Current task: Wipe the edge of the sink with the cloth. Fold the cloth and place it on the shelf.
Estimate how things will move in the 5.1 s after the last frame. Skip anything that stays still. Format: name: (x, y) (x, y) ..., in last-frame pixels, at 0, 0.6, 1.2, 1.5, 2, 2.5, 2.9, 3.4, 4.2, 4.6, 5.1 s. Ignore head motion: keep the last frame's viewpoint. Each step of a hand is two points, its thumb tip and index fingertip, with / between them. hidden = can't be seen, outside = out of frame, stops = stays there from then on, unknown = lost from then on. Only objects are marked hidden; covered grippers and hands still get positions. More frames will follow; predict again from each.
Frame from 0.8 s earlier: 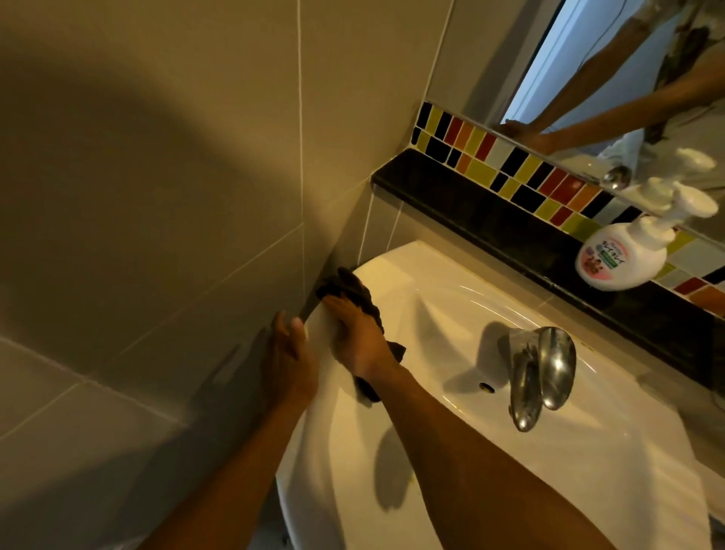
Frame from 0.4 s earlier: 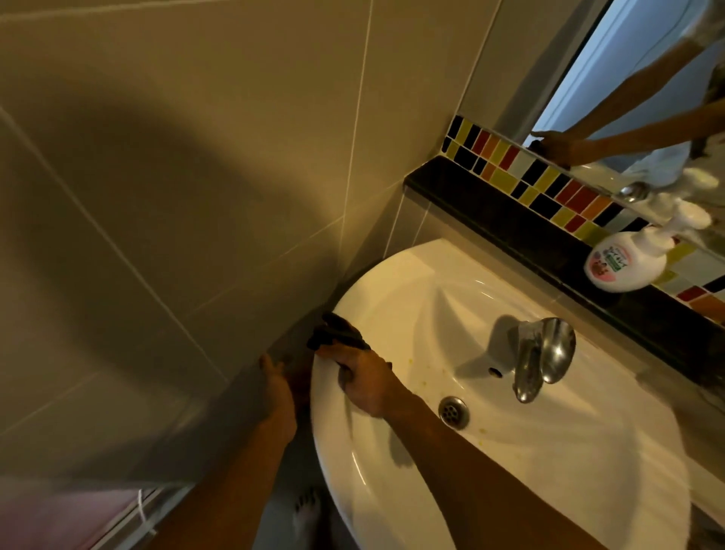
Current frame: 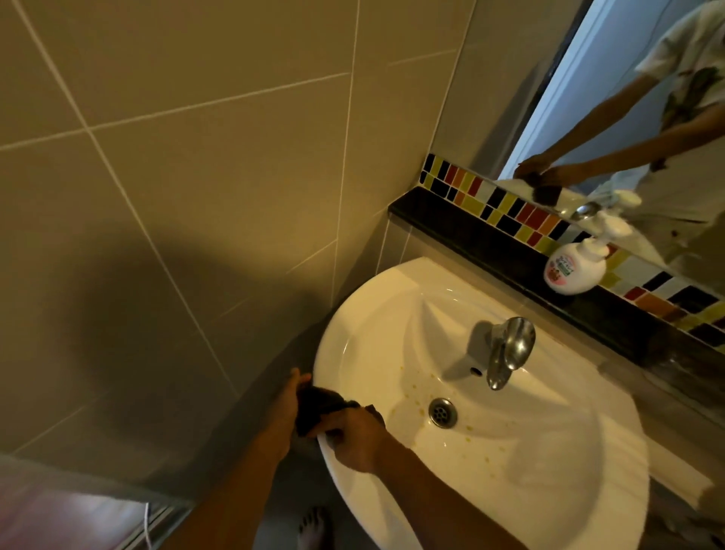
black cloth: (325, 409) (398, 461) (524, 326) outside outside outside outside outside outside outside outside
left hand: (302, 374)/(319, 381) (360, 428)/(359, 431) (578, 285)/(574, 286) outside outside outside outside outside outside outside outside
right hand: (324, 435)/(310, 419) (404, 437)/(373, 428) (573, 298)/(580, 273) outside outside outside outside outside outside outside outside

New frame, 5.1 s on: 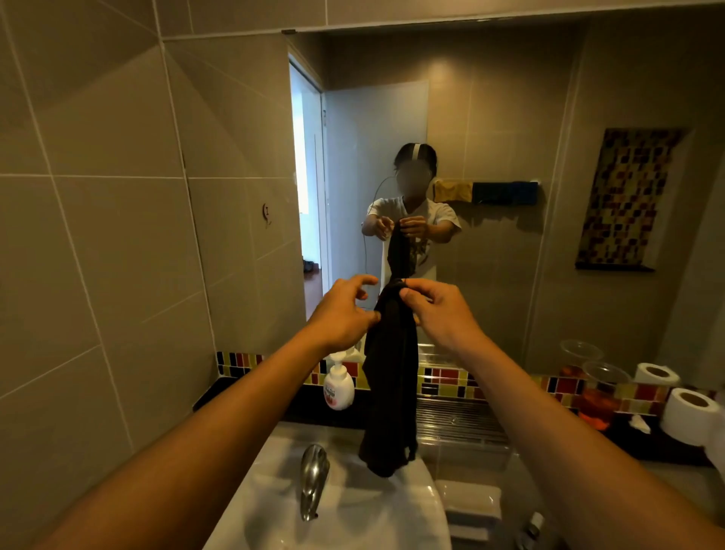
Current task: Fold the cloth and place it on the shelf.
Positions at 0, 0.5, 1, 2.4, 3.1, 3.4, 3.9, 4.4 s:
black cloth: (390, 382) (397, 377) (383, 407) (412, 440) (409, 456) (438, 464) (459, 449) (459, 397)
left hand: (378, 309)/(379, 280) (376, 312)/(382, 304) (377, 323)/(383, 317) (384, 429)/(378, 421) (398, 413)/(399, 390) (405, 426)/(408, 419) (423, 410)/(425, 407) (429, 381)/(429, 383)
right hand: (403, 289)/(392, 283) (443, 309)/(430, 314) (436, 334)/(428, 353) (420, 365)/(411, 350) (441, 447)/(440, 424) (464, 444)/(466, 446) (487, 425)/(484, 424) (486, 388)/(492, 396)

